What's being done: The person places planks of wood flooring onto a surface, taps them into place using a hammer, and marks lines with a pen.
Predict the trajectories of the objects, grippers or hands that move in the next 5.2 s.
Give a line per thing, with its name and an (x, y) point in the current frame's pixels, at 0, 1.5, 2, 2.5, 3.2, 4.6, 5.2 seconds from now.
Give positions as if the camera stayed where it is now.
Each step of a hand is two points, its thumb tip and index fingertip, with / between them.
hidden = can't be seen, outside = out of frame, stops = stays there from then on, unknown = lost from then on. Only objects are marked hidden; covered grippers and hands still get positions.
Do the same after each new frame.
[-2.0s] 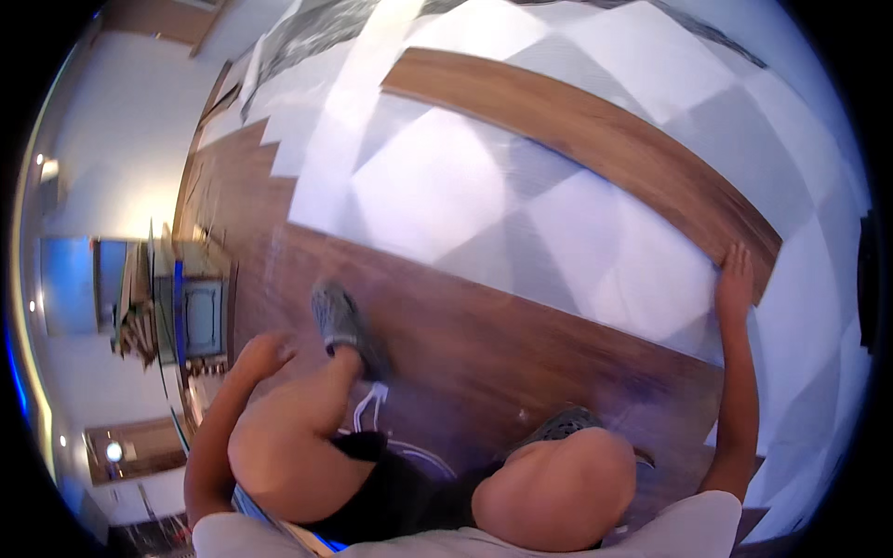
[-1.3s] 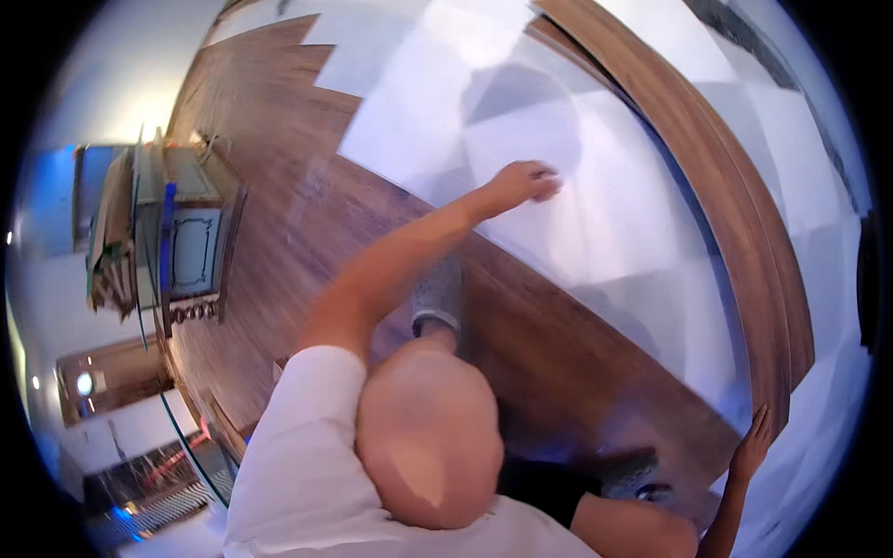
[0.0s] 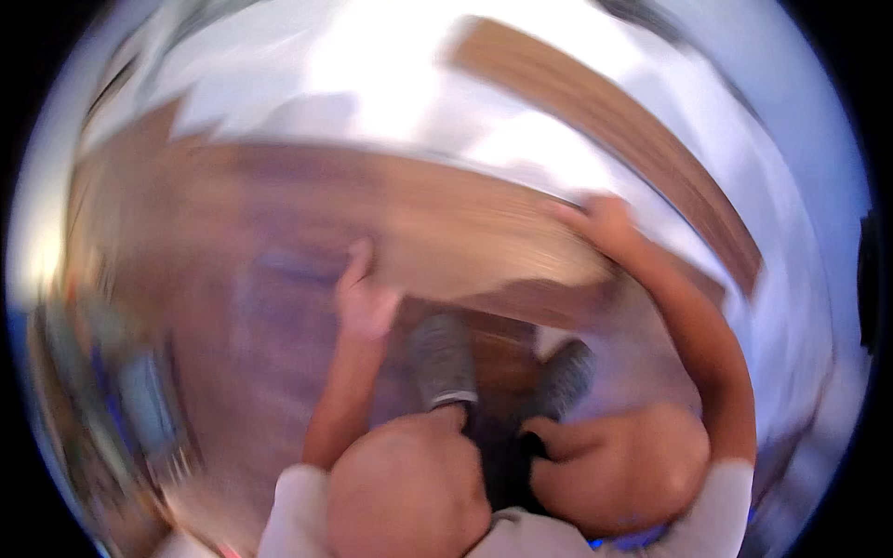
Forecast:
brown wood flooring plank: (467, 237) (479, 223) (482, 225) (471, 235) (487, 251) (527, 245) (517, 247)
left hand: (360, 244)/(377, 226) (309, 260)/(320, 262) (310, 260)/(318, 267) (314, 263)/(314, 284) (308, 259)/(306, 279) (417, 232)/(422, 202) (388, 232)/(406, 196)
right hand: (548, 213)/(578, 230) (609, 230)/(641, 238) (635, 234)/(669, 245) (604, 237)/(636, 248) (583, 257)/(603, 241) (583, 262)/(598, 239) (583, 253)/(599, 236)

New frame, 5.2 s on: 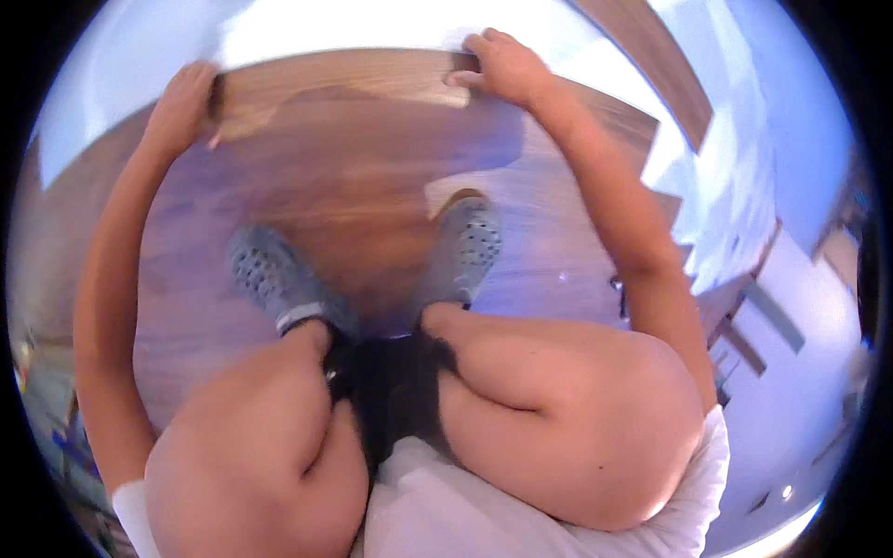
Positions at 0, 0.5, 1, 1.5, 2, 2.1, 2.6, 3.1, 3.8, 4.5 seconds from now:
brown wood flooring plank: (384, 91) (400, 109) stops
claw hammer: (619, 296) (628, 281) (610, 272) (611, 119) (112, 66) (105, 81) (108, 88) outside (554, 231) hidden
left hand: (202, 125)/(211, 73) (210, 136)/(217, 86) (222, 137)/(222, 82) (240, 113)/(240, 63) (249, 71)/(246, 63) (251, 72)/(247, 63) (251, 69)/(248, 64) (243, 91)/(244, 71) (209, 127)/(209, 73) (388, 77)/(385, 44)
right hand: (459, 74)/(482, 51) (631, 288)/(639, 287) (593, 272)/(601, 267) (605, 119)/(615, 112) (204, 7)/outside (185, 29)/(197, 15) (172, 47)/(183, 36) outside (531, 220)/(550, 224) (515, 71)/(523, 62)

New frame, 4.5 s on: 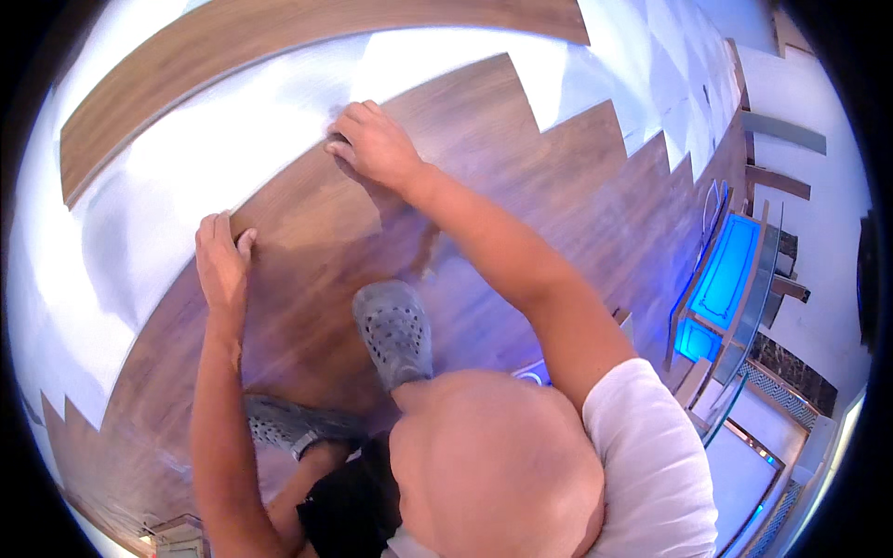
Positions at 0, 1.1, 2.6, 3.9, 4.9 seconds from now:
brown wood flooring plank: (272, 25) (272, 25) (272, 25) outside outside
stack of brown flooring planks: (272, 28) (272, 28) (272, 28) outside outside
left hand: (248, 233)/(227, 211) (278, 228)/(246, 197) (78, 220)/(68, 209) (81, 92)/(71, 110) (80, 106)/(80, 121)
right hand: (332, 143)/(335, 128) (376, 146)/(364, 117) (239, 398)/(251, 384) (257, 2)/(263, 23) (263, 7)/(257, 18)

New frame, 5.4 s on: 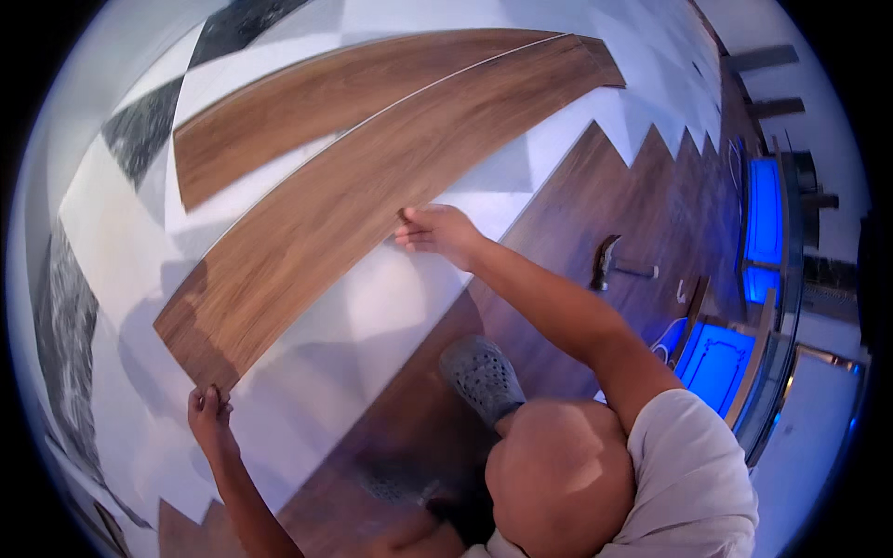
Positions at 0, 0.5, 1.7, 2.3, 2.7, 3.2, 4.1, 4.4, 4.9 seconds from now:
brown wood flooring plank: (377, 181) (290, 396) (281, 409) (283, 402) (280, 395) (284, 385) (304, 368) (307, 364) (312, 350)
left hand: (211, 381)/(208, 377) (256, 527)/(249, 518) (262, 486)/(267, 480) (261, 482)/(264, 477) (260, 487)/(269, 485) (263, 484)/(274, 487) stops
right hand: (416, 201)/(412, 216) (379, 205)/(384, 182) (344, 254)/(375, 227) (340, 267)/(371, 243) (340, 255)/(370, 227) (349, 248)/(385, 216) (351, 253)/(371, 235) (353, 252)/(373, 236) (348, 264)/(369, 237)

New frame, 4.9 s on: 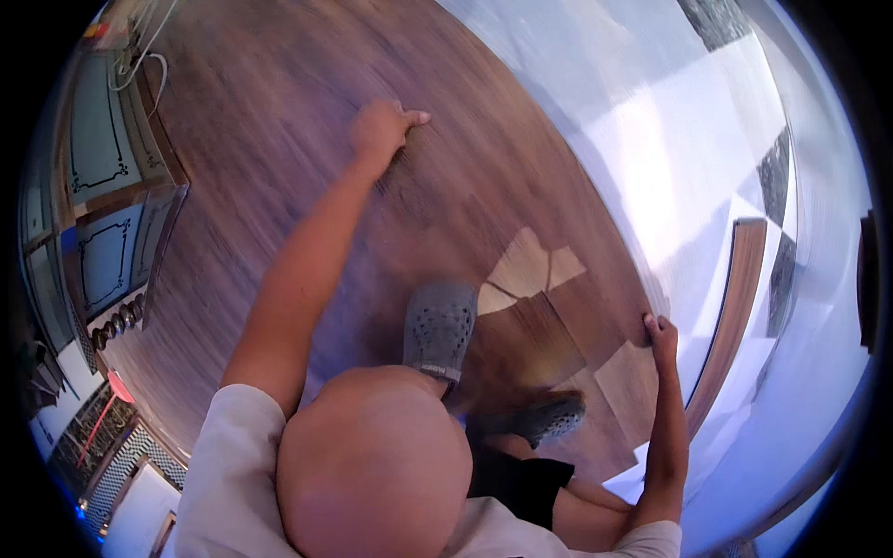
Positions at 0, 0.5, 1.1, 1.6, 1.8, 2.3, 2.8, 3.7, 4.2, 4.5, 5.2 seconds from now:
brown wood flooring plank: (565, 237) (577, 269) (563, 246) (570, 267) stops
claw hammer: hidden hidden (560, 481) (560, 481) (560, 481) (550, 478) (653, 426) (589, 74) (638, 136) (690, 322) (582, 447)
left hand: (429, 115)/(396, 129) (498, 146)/(499, 112) (541, 191)/(586, 177) (532, 177)/(581, 161) (534, 181)/(582, 163) (550, 196)/(594, 169) (559, 209)/(598, 186) (608, 214)/(606, 200) (595, 215)/(595, 208) (556, 192)/(585, 179) (593, 243)/(625, 241)
right hand: (646, 315)/(658, 336) (626, 324)/(646, 318) (620, 321)/(641, 316) (646, 342)/(659, 334) (641, 432)/(645, 434) (552, 479)/(555, 479) (649, 415)/(654, 412) (579, 80)/(588, 80) (624, 138)/(634, 135) (671, 318)/(678, 320) (600, 419)/(597, 423)

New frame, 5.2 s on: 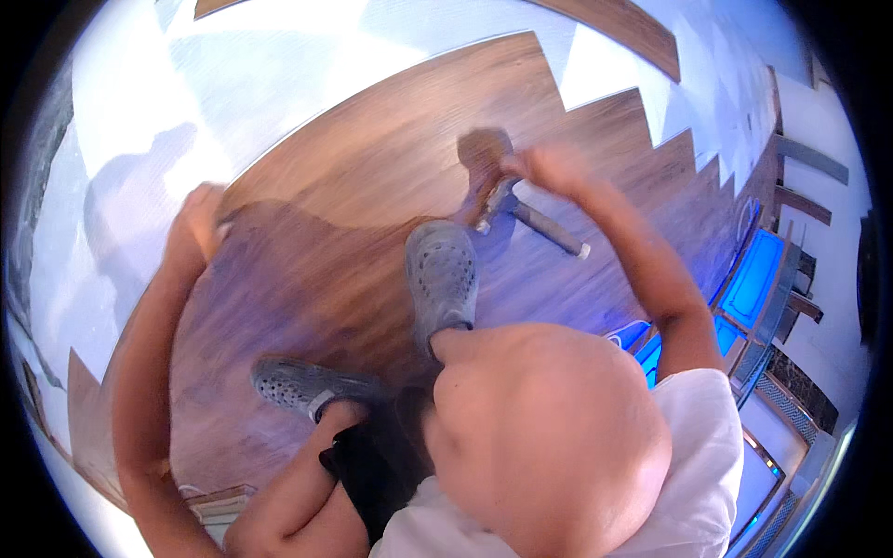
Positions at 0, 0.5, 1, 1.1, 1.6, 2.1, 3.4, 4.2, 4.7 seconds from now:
brown wood flooring plank: (586, 8) (586, 8) (586, 8) (586, 8) (586, 8) outside (323, 82) (324, 166) (335, 168)
left hand: (222, 230)/(218, 186) (326, 165)/(295, 138) (336, 163)/(301, 130) (330, 167)/(293, 136) (289, 132)/(264, 104) (209, 24)/(209, 31) (93, 255)/(99, 265) (79, 296)/(75, 301) (66, 304)/(73, 312)
right hand: (506, 169)/(524, 166) (498, 75)/(490, 35) (462, 84)/(472, 49) (440, 88)/(449, 50) (379, 97)/(382, 66) (384, 106)/(385, 81) (472, 55)/(451, 48) (462, 111)/(442, 94) (461, 114)/(439, 97)

